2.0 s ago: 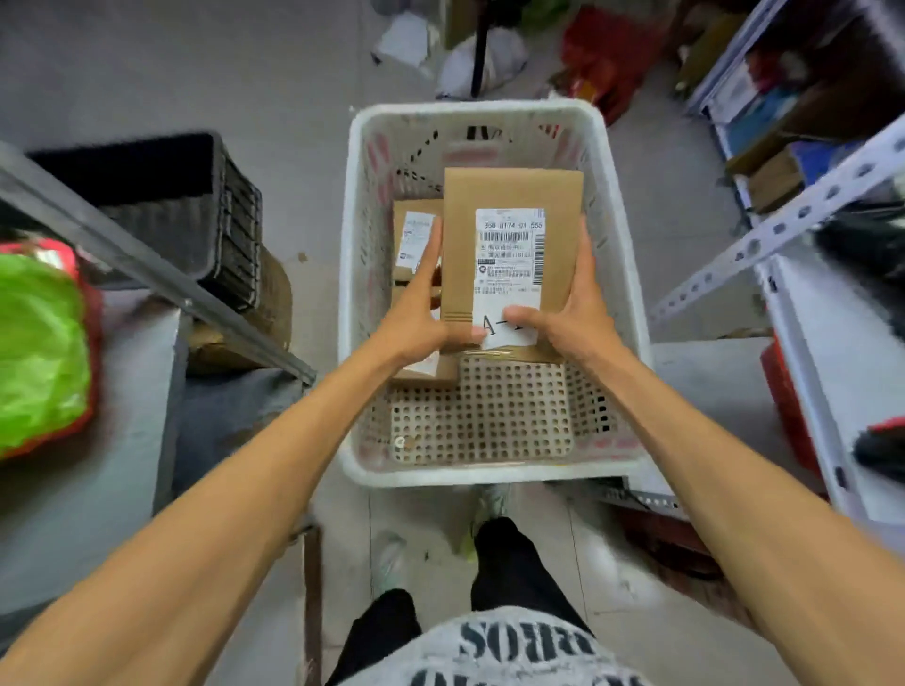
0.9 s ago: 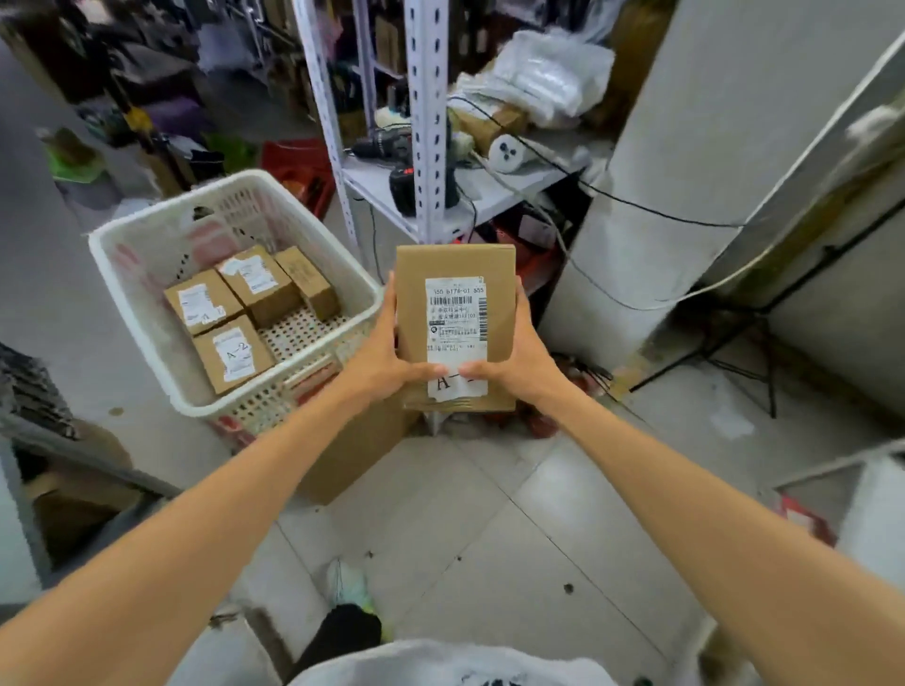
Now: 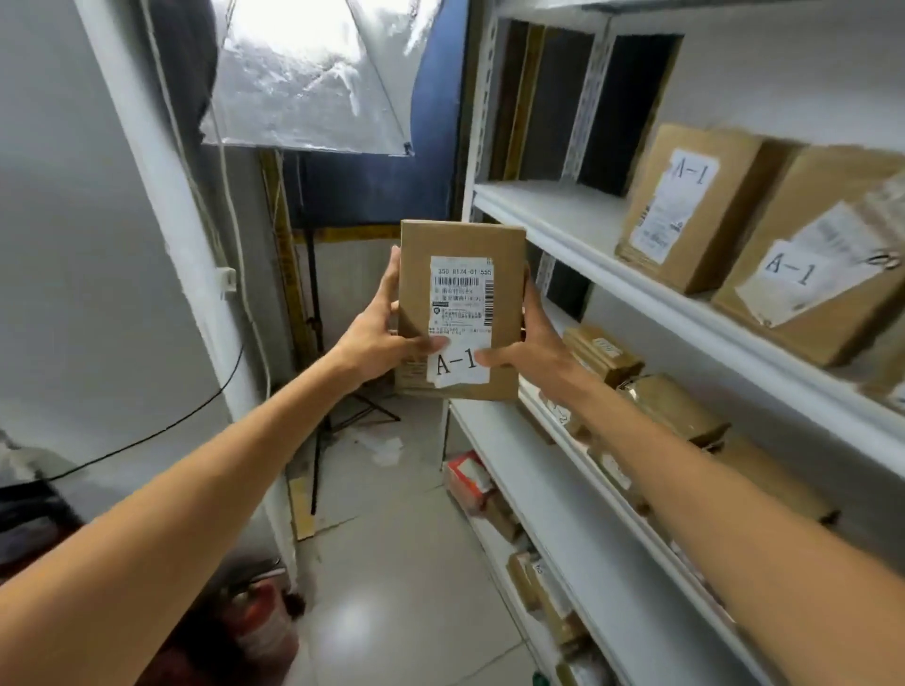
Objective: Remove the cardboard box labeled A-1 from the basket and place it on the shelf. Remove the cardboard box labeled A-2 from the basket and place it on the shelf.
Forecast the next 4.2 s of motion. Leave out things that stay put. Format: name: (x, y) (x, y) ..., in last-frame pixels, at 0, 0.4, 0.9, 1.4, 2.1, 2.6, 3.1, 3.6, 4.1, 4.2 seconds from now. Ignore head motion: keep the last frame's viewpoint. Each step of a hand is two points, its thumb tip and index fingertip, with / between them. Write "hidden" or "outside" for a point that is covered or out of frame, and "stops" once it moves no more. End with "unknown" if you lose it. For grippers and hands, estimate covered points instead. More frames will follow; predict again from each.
large cardboard box labeled A-1: (461, 310) (480, 239) (528, 130) (556, 127) (564, 141) (558, 136) (571, 176) (571, 176) hidden hidden
left hand: (451, 344)/(400, 239) (479, 294)/(461, 199) (524, 192)/(519, 115) (551, 185)/(559, 131) (573, 203)/(583, 157) (543, 194)/(546, 154) (426, 249)/(430, 229) (290, 353)/(279, 337) outside outside
right hand: (472, 357)/(513, 266) (503, 303)/(576, 223) (547, 202)/(617, 137) (570, 189)/(631, 149) (572, 217)/(624, 170) (551, 215)/(574, 192) (442, 243)/(457, 229) (313, 357)/(312, 323) outside outside

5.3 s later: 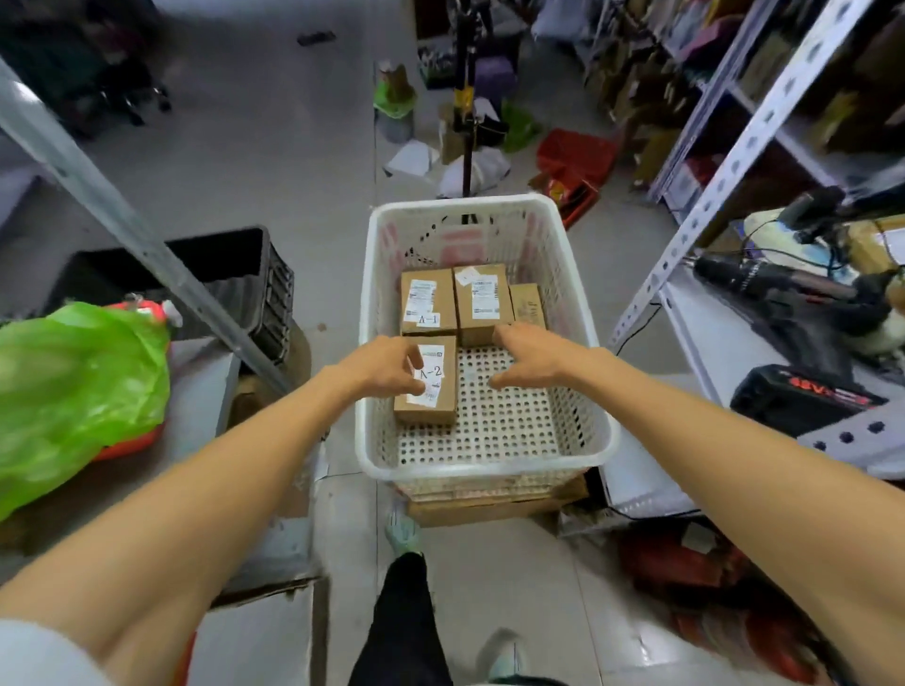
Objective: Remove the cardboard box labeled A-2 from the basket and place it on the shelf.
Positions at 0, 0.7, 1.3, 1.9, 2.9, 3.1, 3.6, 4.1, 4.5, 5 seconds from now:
wide cardboard box labeled A-2: (428, 378) (428, 378) (430, 370) (476, 378) (455, 295) (461, 265) (501, 283) (699, 538) outside hidden
left hand: (425, 388)/(419, 365) (424, 371)/(419, 357) (428, 384)/(405, 356) (468, 402)/(436, 363) (452, 330)/(409, 268) (452, 307)/(408, 225) (481, 341)/(436, 212) (655, 615)/(594, 396) outside unknown
right hand: (486, 378)/(497, 341) (453, 367)/(461, 343) (435, 389)/(456, 365) (474, 400)/(508, 359) (457, 341)/(494, 263) (462, 321)/(515, 231) (476, 355)/(595, 225) (656, 635)/(878, 466) outside unknown

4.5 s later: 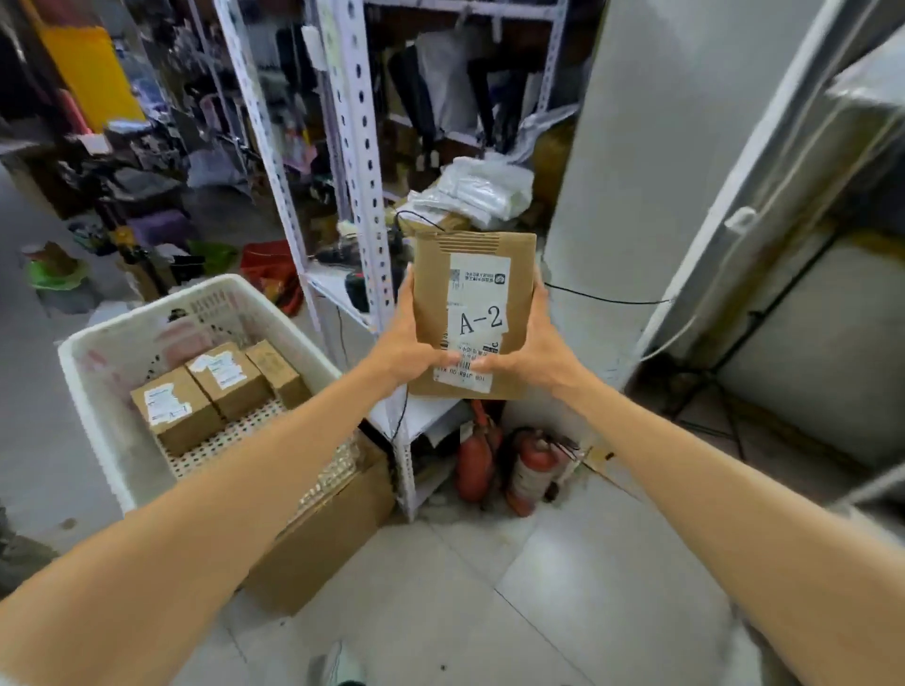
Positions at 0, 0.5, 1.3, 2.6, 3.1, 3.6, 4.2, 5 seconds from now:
wide cardboard box labeled A-2: (472, 314) (777, 318) outside outside outside outside outside outside
left hand: (462, 359)/(412, 270) (724, 370)/(720, 256) (896, 437)/outside outside outside outside outside (733, 366)/(751, 352)
right hand: (464, 368)/(532, 266) (729, 381)/(898, 303) outside outside outside outside outside (765, 398)/(793, 382)

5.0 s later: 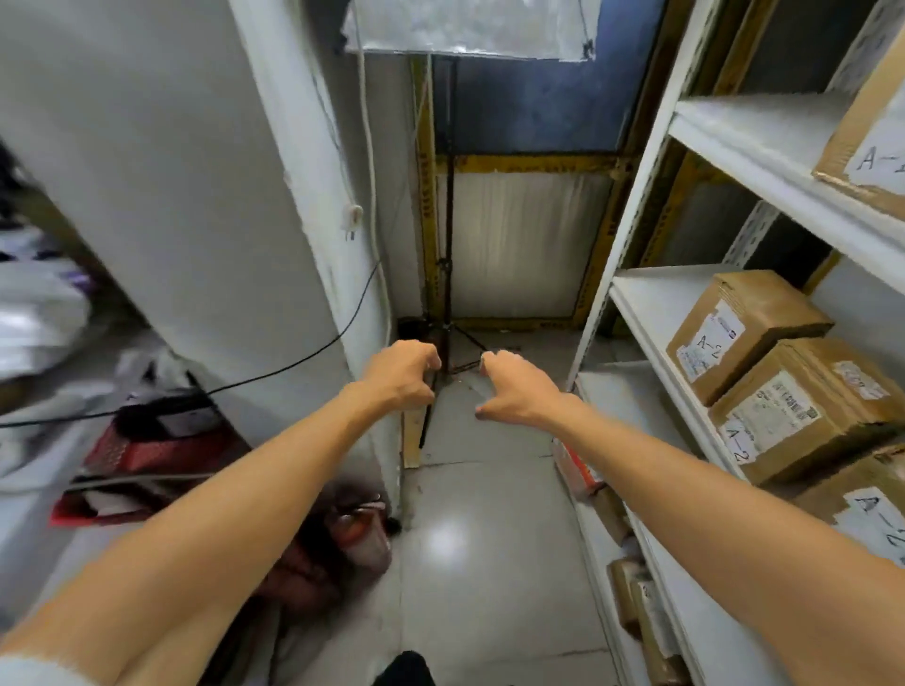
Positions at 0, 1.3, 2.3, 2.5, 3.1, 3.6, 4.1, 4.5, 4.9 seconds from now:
left hand: (430, 395)/(438, 364) outside outside outside outside outside outside outside unknown
right hand: (472, 412)/(485, 375) outside outside outside outside outside outside outside outside

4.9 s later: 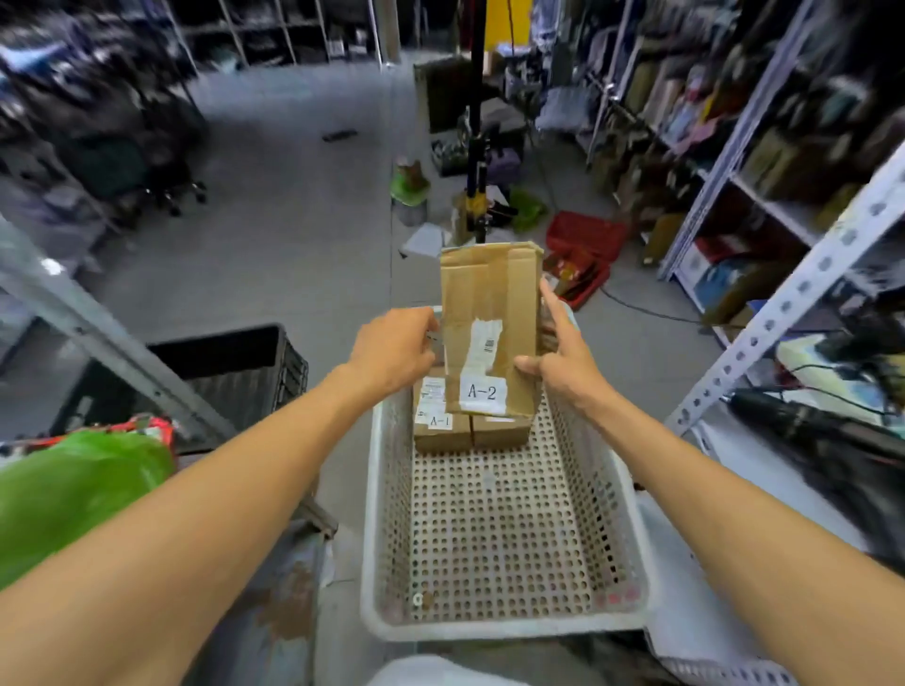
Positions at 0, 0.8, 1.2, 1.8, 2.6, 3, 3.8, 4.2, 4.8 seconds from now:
narrow cardboard box labeled A-2: (492, 330) (613, 470) outside hidden hidden hidden hidden hidden hidden
left hand: (421, 345)/(433, 325) (435, 556)/(444, 511) outside unknown
right hand: (518, 362)/(539, 284) (678, 671)/(771, 518) unknown

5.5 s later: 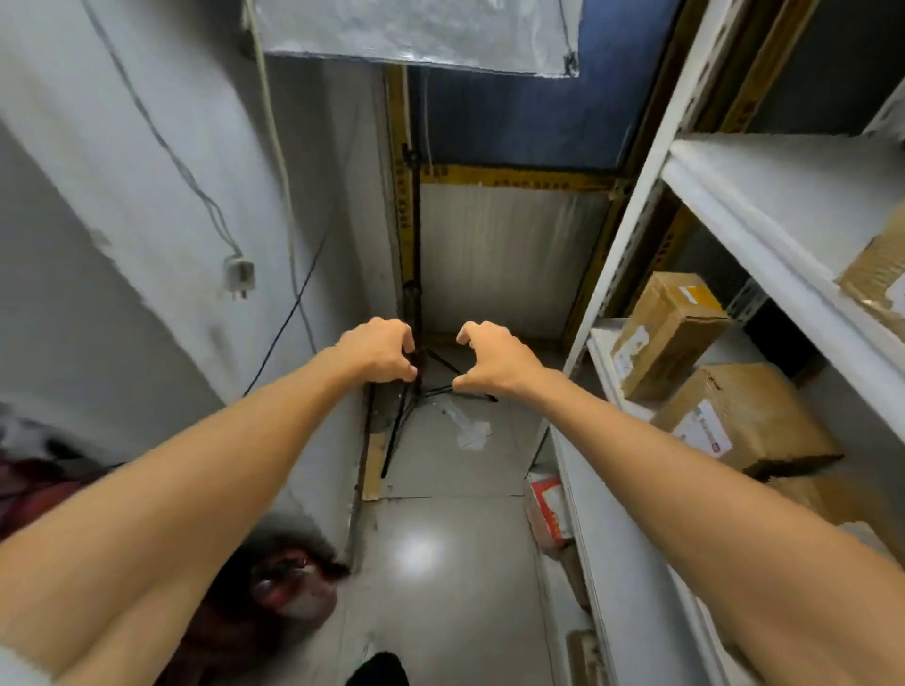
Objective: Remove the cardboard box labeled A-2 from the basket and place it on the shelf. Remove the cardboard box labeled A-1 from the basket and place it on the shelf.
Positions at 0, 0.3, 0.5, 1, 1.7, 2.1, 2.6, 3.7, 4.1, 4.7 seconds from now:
left hand: (418, 371)/(412, 347) (186, 506)/(179, 470) outside unknown
right hand: (448, 384)/(457, 341) (251, 492)/(241, 426) outside unknown

